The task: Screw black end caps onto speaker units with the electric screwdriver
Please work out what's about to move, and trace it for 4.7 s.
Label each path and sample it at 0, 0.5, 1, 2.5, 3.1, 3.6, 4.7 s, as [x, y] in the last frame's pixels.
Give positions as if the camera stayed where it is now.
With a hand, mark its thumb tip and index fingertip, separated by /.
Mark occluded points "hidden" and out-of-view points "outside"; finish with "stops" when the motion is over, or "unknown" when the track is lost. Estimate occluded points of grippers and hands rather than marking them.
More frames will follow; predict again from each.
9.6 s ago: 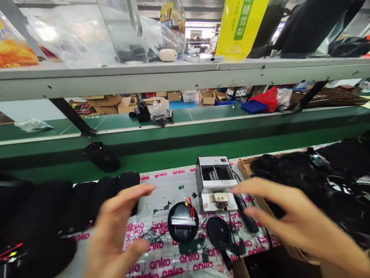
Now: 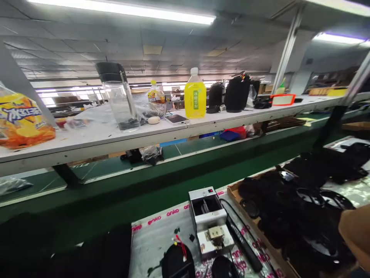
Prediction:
black cylindrical speaker unit with red and yellow wires: [177, 263] [177, 263] [178, 271] [180, 265] [181, 264] [181, 262] [179, 270]
round black end cap with strap: [224, 269] [224, 269] outside [199, 237] [198, 238] [197, 241] [195, 242]

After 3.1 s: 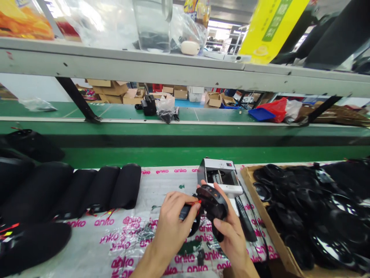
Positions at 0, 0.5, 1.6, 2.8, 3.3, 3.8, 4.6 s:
black cylindrical speaker unit with red and yellow wires: [190, 218] [191, 217] [188, 222] [187, 215] [185, 218] [182, 219] [181, 228]
round black end cap with strap: [212, 203] [212, 206] [210, 207] [208, 206] [204, 210] [200, 217] [184, 220]
left hand: [194, 202]/[196, 204] [197, 205]/[199, 208] [194, 210]/[198, 215] [196, 212]/[198, 209] [191, 214]/[192, 212] [187, 217]/[193, 212] [186, 240]/[176, 200]
right hand: [214, 215]/[212, 186] [209, 215]/[205, 189] [220, 217]/[205, 191] [215, 217]/[203, 193] [205, 225]/[200, 195] [191, 246]/[197, 195] [185, 247]/[192, 191]

